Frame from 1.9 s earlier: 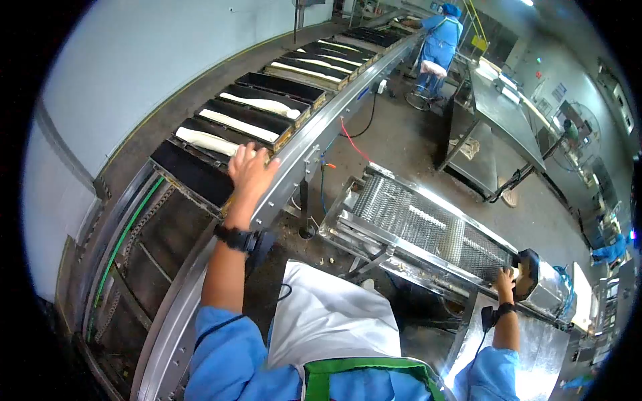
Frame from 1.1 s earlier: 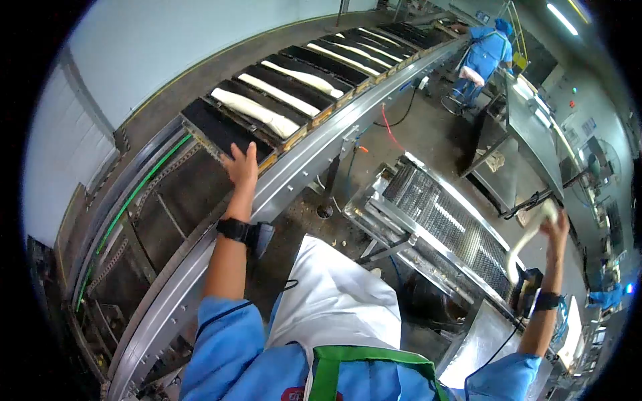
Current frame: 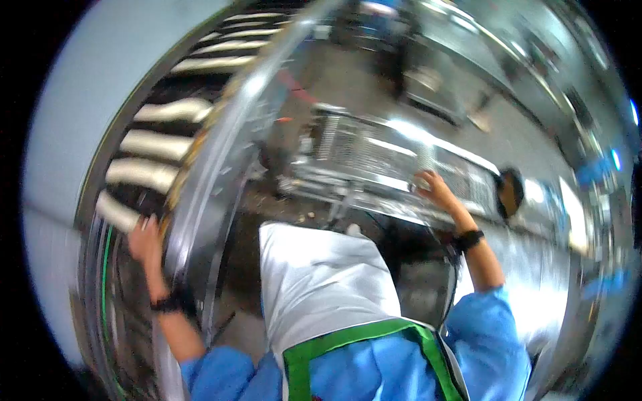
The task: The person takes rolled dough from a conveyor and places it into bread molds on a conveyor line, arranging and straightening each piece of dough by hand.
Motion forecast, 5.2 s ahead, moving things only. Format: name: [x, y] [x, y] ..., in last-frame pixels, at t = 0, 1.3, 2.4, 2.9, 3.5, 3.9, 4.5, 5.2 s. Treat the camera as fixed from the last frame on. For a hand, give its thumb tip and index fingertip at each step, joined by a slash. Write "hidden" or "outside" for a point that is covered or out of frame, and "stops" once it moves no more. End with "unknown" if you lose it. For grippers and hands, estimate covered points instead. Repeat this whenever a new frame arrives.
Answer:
rolled dough log: [119, 213] [92, 282] [100, 205] [100, 205] [100, 205] [100, 205] [100, 205] hidden
rolled dough log: hidden [355, 27] [157, 127] [157, 127] [157, 127] [157, 127] [157, 127] hidden
rolled dough log: hidden hidden hidden hidden [477, 94] [461, 69] [274, 13] [222, 52]
left hand: [150, 220]/[145, 222] [123, 301]/[122, 300] [237, 100]/[232, 95] [258, 84]/[254, 81] [255, 59]/[252, 59] [270, 45]/[267, 45] [294, 29]/[289, 25] [279, 30]/[272, 33]
right hand: [417, 190]/[416, 174] outside [452, 153]/[456, 134] [454, 109]/[460, 110] [461, 94]/[460, 89] [458, 55]/[460, 54] outside [438, 81]/[440, 75]

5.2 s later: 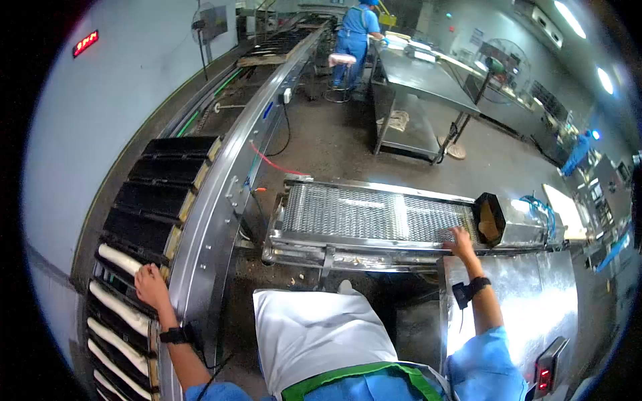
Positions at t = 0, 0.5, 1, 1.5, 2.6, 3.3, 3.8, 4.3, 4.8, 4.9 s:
rolled dough log: [121, 260] [120, 249] [132, 238] stops
rolled dough log: hidden hidden [393, 131] [152, 211] stops
rolled dough log: hidden hidden hidden hidden hidden [416, 181] [150, 192] [143, 211] [134, 232] [131, 237]
black five-pan bread mold: [152, 203] [158, 191] [152, 195] [151, 198] [168, 177] [155, 190] [144, 202] [142, 216] [135, 237] [135, 237]
left hand: [152, 267]/[148, 269] [154, 259]/[146, 242] [162, 243]/[152, 232] [164, 236]/[153, 228] [174, 224]/[162, 216] [171, 234]/[158, 224] [167, 245]/[152, 235] [157, 265]/[144, 257] [160, 246]/[156, 231] [154, 250]/[148, 236]
right hand: [447, 245]/[450, 229] [464, 224]/[464, 221] [445, 66]/[437, 66] [189, 209]/[191, 195] [467, 229]/[468, 222] [462, 116]/[462, 112] [198, 150]/[203, 130] [382, 230]/[380, 218] [422, 243]/[421, 234] [429, 239]/[427, 231]

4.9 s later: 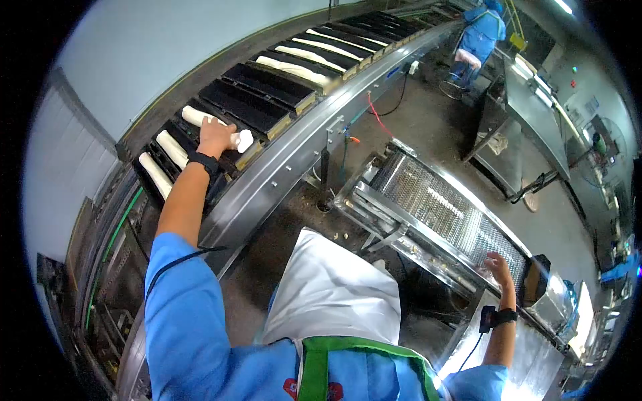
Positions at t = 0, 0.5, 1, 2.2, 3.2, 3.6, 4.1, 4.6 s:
rolled dough log: [214, 125] [187, 155] [167, 178] [80, 275] stops
rolled dough log: hidden [529, 273] [522, 260] [102, 222] stops
rolled dough log: hidden hidden hidden hidden [558, 247] [558, 247] [564, 233] [551, 202]
black five-pan bread mold: [219, 128] [195, 152] [175, 175] [82, 275] stops
left hand: [232, 148]/[232, 133] [234, 170]/[223, 175] [214, 194]/[195, 195] [215, 202]/[187, 191] [293, 179]/[278, 150] [342, 178]/[329, 148] [541, 228]/[550, 210] [551, 196]/[543, 204]
right hand: [485, 264]/[487, 256] [513, 266]/[516, 255] [519, 237]/[520, 232] [451, 239]/[458, 221] [525, 305]/[539, 303] [534, 320]/[548, 312] [528, 339]/[546, 323] [523, 334]/[541, 320]

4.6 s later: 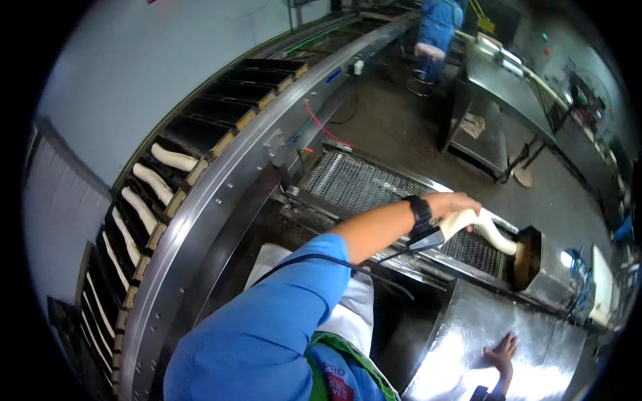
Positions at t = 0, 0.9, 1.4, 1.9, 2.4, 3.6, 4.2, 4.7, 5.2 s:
rolled dough log: [478, 222] [192, 134] [187, 143] [194, 140] [207, 130] [189, 170] stops
rolled dough log: hidden [472, 203] [472, 203] [447, 184] [394, 126] [240, 113] stops
rolled dough log: hidden hidden hidden hidden hidden hidden [433, 164] [253, 81] [237, 109]
black five-pan bread mold: [236, 98] [236, 98] [229, 108] [231, 108] [239, 106] [258, 96] [254, 98] [245, 103] [244, 105]
left hand: [481, 212]/[477, 219] [219, 136]/[216, 135] [210, 148]/[206, 149] [222, 152]/[219, 153] [240, 139]/[237, 140] [255, 125]/[252, 127] [254, 127]/[251, 128] [248, 132]/[245, 133] [245, 130]/[239, 124]
right hand: [482, 352]/[512, 333] [487, 301]/[504, 285] [485, 271]/[495, 258] [442, 192]/[441, 174] [440, 106]/[445, 101] [446, 196]/[447, 188] [461, 145]/[464, 145] [332, 51]/[331, 50] [330, 125]/[331, 123]

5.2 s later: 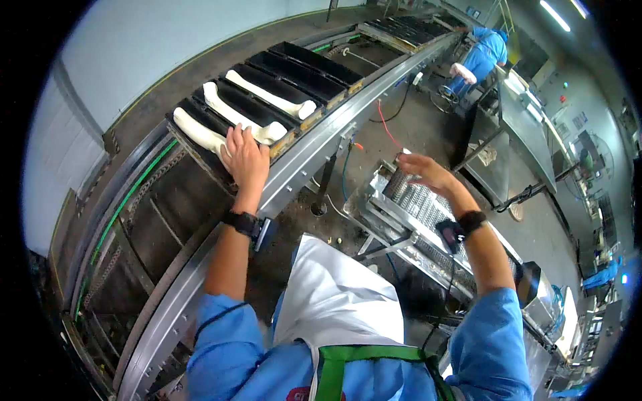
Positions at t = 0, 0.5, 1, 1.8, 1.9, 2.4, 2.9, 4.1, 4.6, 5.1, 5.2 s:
rolled dough log: [239, 117] [213, 138] [175, 181] stops
rolled dough log: [270, 97] [270, 97] [216, 142] [194, 146] stops
rolled dough log: hidden hidden hidden [412, 130] [261, 91] [157, 249] stops
rolled dough log: hidden hidden hidden hidden hidden hidden hidden [491, 145] [182, 206] stops
black five-pan bread mold: [269, 98] [255, 119] [225, 145] [191, 158] [191, 157] [204, 149] [230, 138] [180, 179] [144, 237] [142, 282] [142, 282]
left hand: [257, 143]/[248, 130] [246, 158]/[254, 156] [257, 168]/[253, 160] [248, 175]/[246, 172] [250, 174]/[248, 170] [254, 168]/[253, 163] [264, 161]/[262, 155] [235, 190]/[234, 184] [199, 235]/[195, 228] [255, 224]/[251, 214] [293, 216]/[291, 203]
right hand: [406, 165]/[401, 159] [490, 252]/[494, 237] [505, 269]/[506, 262] [510, 67]/[499, 60] [393, 71]/[392, 62] [442, 207]/[441, 189] [509, 278]/[511, 274] [581, 125]/[574, 113] [347, 247]/[333, 205] [475, 324]/[486, 315] [469, 344]/[484, 334]

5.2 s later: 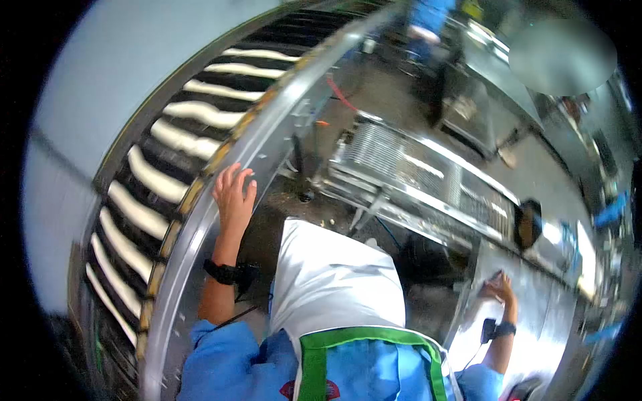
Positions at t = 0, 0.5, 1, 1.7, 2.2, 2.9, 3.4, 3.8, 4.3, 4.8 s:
rolled dough log: hidden [521, 217] [521, 217] [515, 205] [495, 193] [384, 53] [228, 100] [225, 102] [243, 80] [243, 80]
rolled dough log: hidden hidden hidden hidden hidden [509, 222] [509, 222] [509, 222] [509, 222] [477, 201]
black five-pan bread mold: [296, 28] [296, 28] [296, 28] [296, 28] [296, 28] [296, 28] [296, 28] [222, 118] [234, 114] [249, 101]
left hand: [251, 184]/[248, 173] [286, 153]/[274, 134] [403, 183]/[409, 163] [477, 204]/[488, 185] [474, 198]/[477, 185] [387, 38]/[378, 39] [224, 100]/[221, 106] [247, 127]/[242, 126] [263, 124]/[256, 119] [230, 135]/[222, 131]
right hand: [487, 289]/[500, 274] [489, 291]/[494, 282] [497, 290]/[519, 272] [503, 283]/[526, 267] [507, 286]/[524, 268] [514, 290]/[527, 274] [514, 284]/[523, 273] [509, 274]/[516, 267] [457, 191]/[459, 175] [430, 182]/[431, 166]

